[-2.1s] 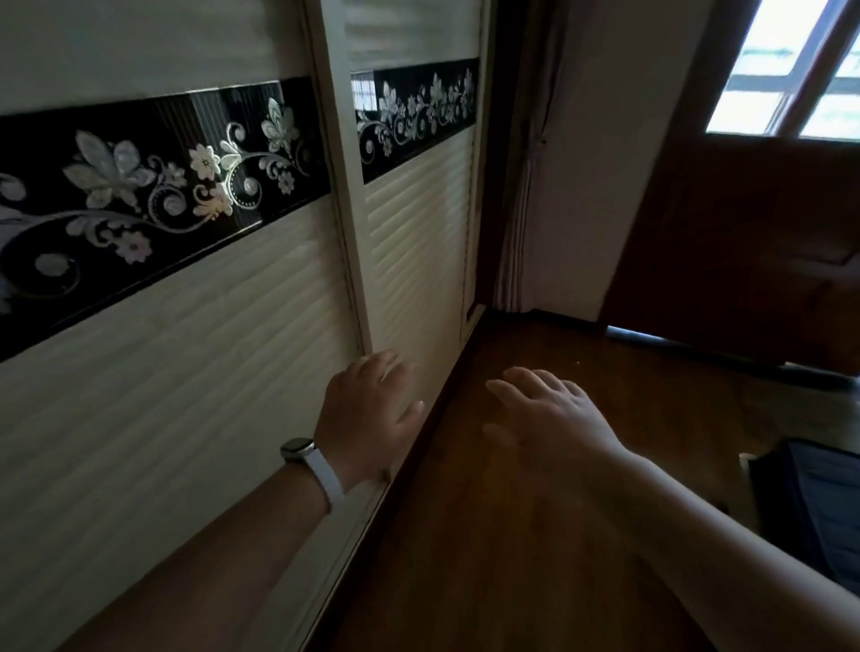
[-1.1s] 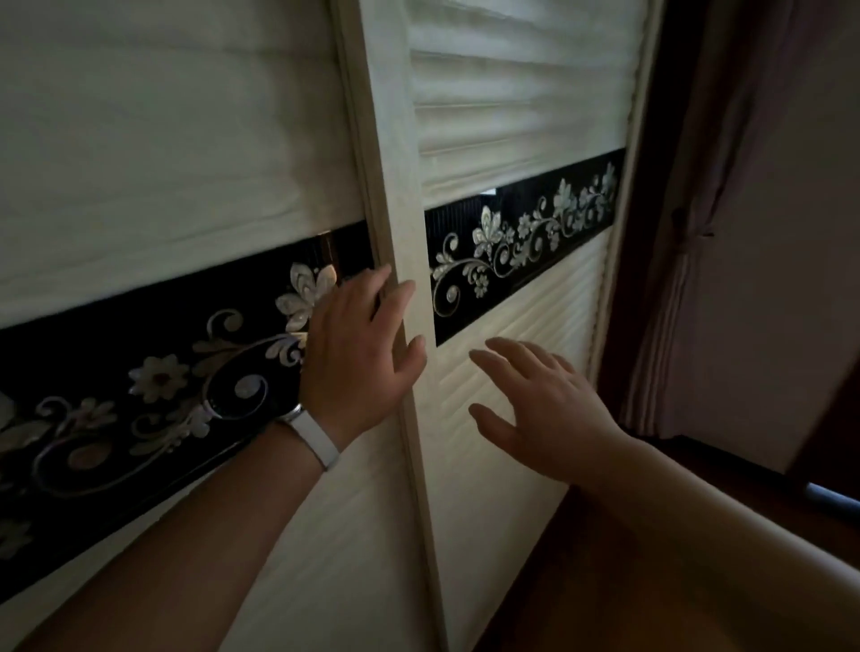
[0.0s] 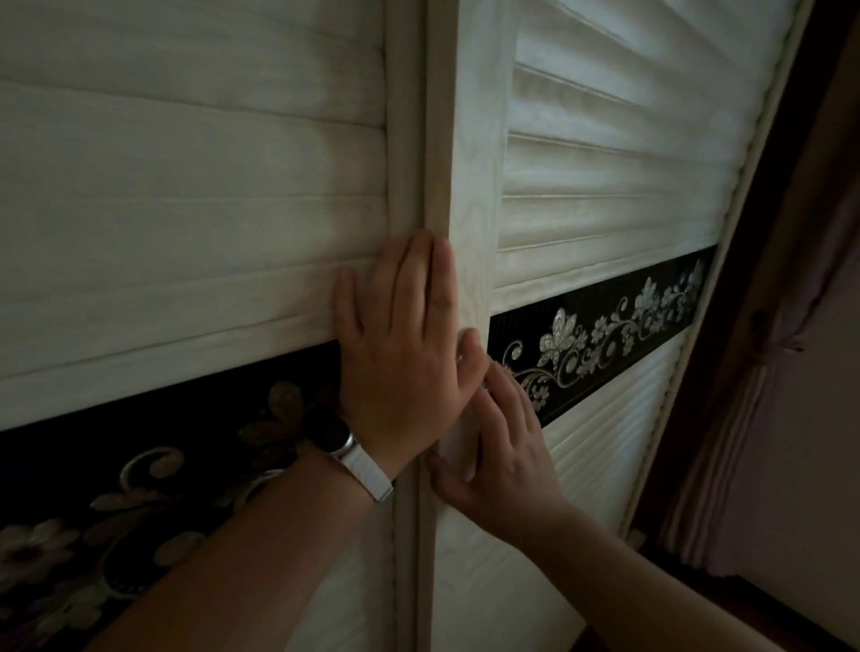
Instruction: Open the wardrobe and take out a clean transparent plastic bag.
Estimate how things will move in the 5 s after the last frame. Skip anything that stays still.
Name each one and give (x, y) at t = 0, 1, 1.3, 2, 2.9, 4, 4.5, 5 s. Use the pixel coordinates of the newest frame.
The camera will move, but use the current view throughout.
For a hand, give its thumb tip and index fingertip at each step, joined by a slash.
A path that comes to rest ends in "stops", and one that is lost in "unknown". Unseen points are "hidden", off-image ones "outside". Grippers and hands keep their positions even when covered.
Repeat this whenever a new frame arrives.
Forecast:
white sliding wardrobe door with black floral band: (605, 332) (655, 310) (673, 299) (695, 290) (700, 289) (680, 297) stops
transparent plastic bag: hidden hidden hidden (524, 361) (524, 361) (471, 391) (528, 425) (592, 444)
left hand: (468, 321)/(430, 235) (570, 295)/(545, 227) (602, 287)/(579, 222) (647, 273)/(639, 217) (615, 319)/(596, 282) (438, 419)/(438, 419) (519, 466)/(513, 466) (540, 451)/(534, 447)
right hand: (425, 448)/(460, 374) (534, 389)/(558, 328) (565, 374)/(585, 317) (611, 345)/(631, 299) (623, 355)/(631, 324) (493, 418)/(483, 388) (521, 445)/(518, 448) (614, 487)/(603, 491)

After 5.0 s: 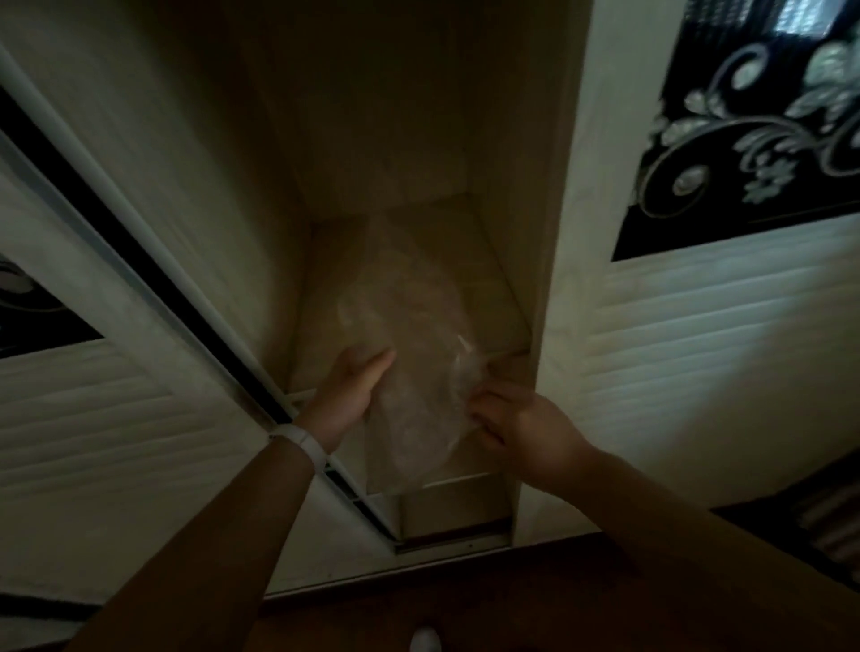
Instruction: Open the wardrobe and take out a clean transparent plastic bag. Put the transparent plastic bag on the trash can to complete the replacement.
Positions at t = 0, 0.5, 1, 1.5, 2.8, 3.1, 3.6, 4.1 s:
transparent plastic bag: (414, 363) (394, 427) outside hidden hidden hidden hidden hidden
left hand: (396, 347)/(401, 340) (410, 404)/(412, 399) (448, 643)/(462, 618) unknown
right hand: (476, 426)/(474, 423) (475, 475)/(499, 427) (544, 647)/outside unknown

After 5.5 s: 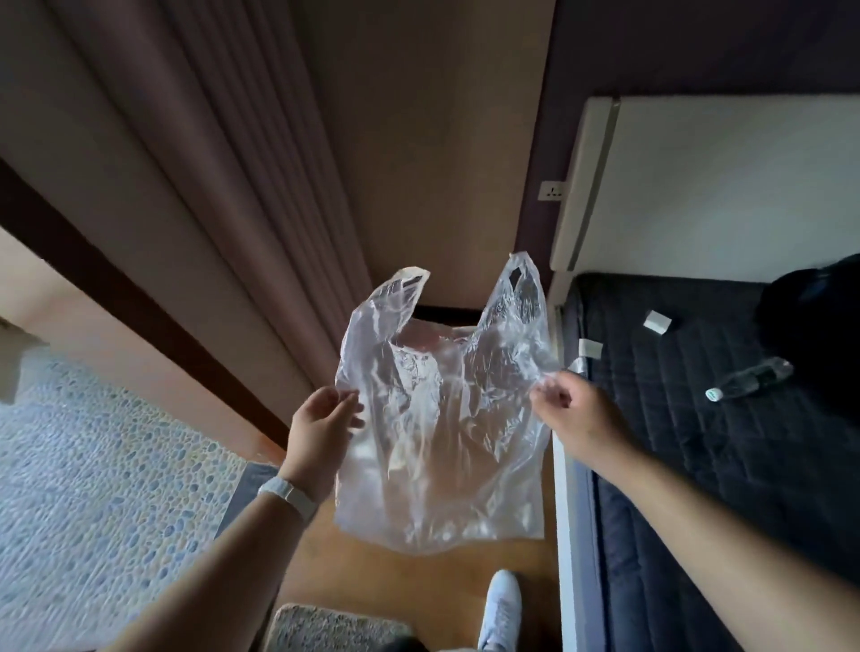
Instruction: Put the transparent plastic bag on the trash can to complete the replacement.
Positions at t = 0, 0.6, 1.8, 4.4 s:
transparent plastic bag: (443, 430) (444, 286) (401, 248) (438, 346)
left hand: (353, 396)/(356, 400) (381, 280)/(382, 283) (376, 277)/(376, 269) (445, 358)/(443, 362)
right hand: (532, 393)/(536, 407) (497, 253)/(498, 260) (418, 224)/(415, 224) (438, 309)/(432, 309)

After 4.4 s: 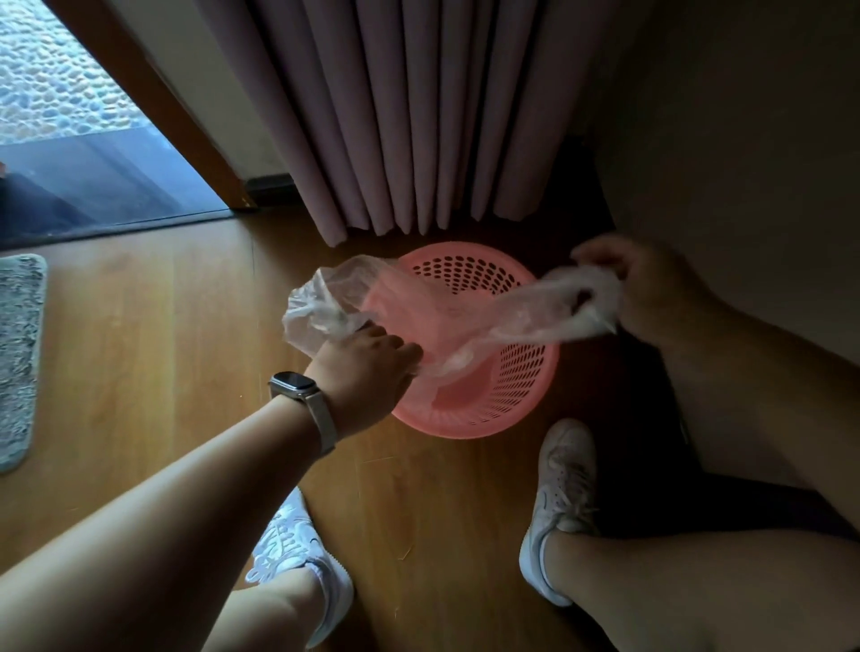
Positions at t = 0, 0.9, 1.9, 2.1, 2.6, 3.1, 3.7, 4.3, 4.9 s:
transparent plastic bag: (450, 329) (447, 357) (453, 354) (444, 367) (425, 381) (427, 379) (422, 383) (421, 407) (425, 411)
pink perforated trash can: (464, 340) (464, 340) (455, 335) (448, 355) (428, 381) (428, 385) (425, 384) (427, 382) (421, 378)
left hand: (419, 363)/(413, 360) (390, 363)/(398, 332) (372, 362)/(369, 359) (366, 366)/(348, 346) (343, 381)/(343, 357) (334, 379)/(333, 348) (372, 437)/(376, 438) (351, 511)/(380, 487) (330, 478)/(376, 473)
right hand: (586, 279)/(573, 258) (502, 396)/(512, 366) (526, 348)/(535, 296) (527, 365)/(529, 331) (510, 383)/(505, 325) (508, 366)/(514, 362) (500, 412)/(505, 410) (517, 439)/(529, 418) (532, 433)/(534, 401)

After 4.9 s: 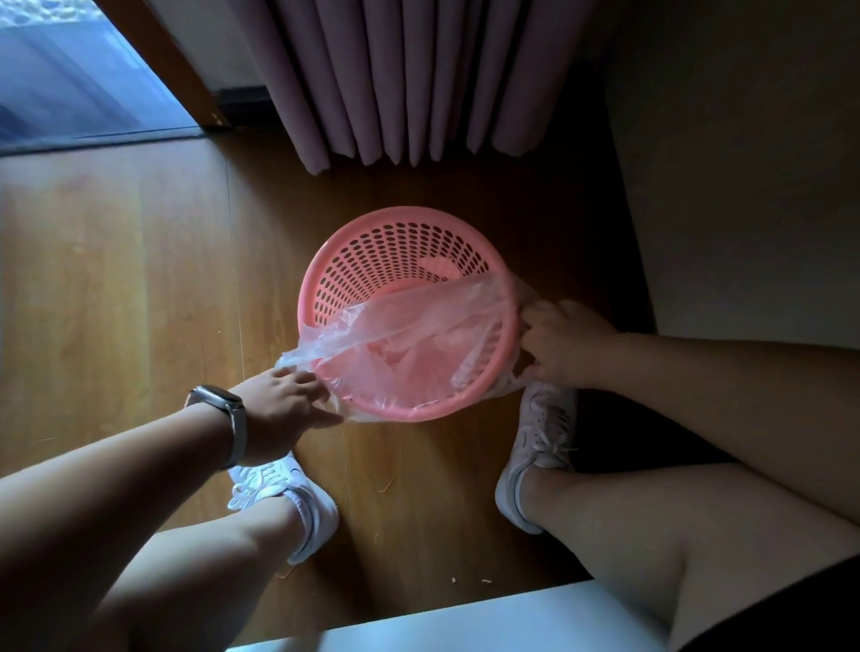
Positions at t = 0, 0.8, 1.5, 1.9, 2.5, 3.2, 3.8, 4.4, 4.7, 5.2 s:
transparent plastic bag: (410, 347) (394, 310) (387, 341) (389, 341) (382, 329) (387, 363) (371, 340) (369, 320) stops
pink perforated trash can: (407, 313) (396, 292) (390, 327) (390, 327) (381, 327) (387, 364) (368, 342) (365, 322) (363, 325) (365, 317)
left hand: (311, 410)/(358, 407) (313, 332)/(286, 258) (343, 274)/(344, 264) (333, 308)/(322, 304) (300, 246)/(290, 253) (293, 279)/(298, 262) (280, 289)/(275, 286) (275, 274)/(274, 263) (277, 270)/(275, 255) (282, 335)/(250, 321)
right hand: (517, 372)/(522, 341) (480, 294)/(485, 251) (432, 248)/(422, 233) (433, 281)/(422, 265) (422, 222)/(425, 226) (426, 251)/(420, 239) (452, 284)/(460, 295) (461, 274)/(464, 285) (467, 297)/(471, 305) (443, 279)/(449, 266)

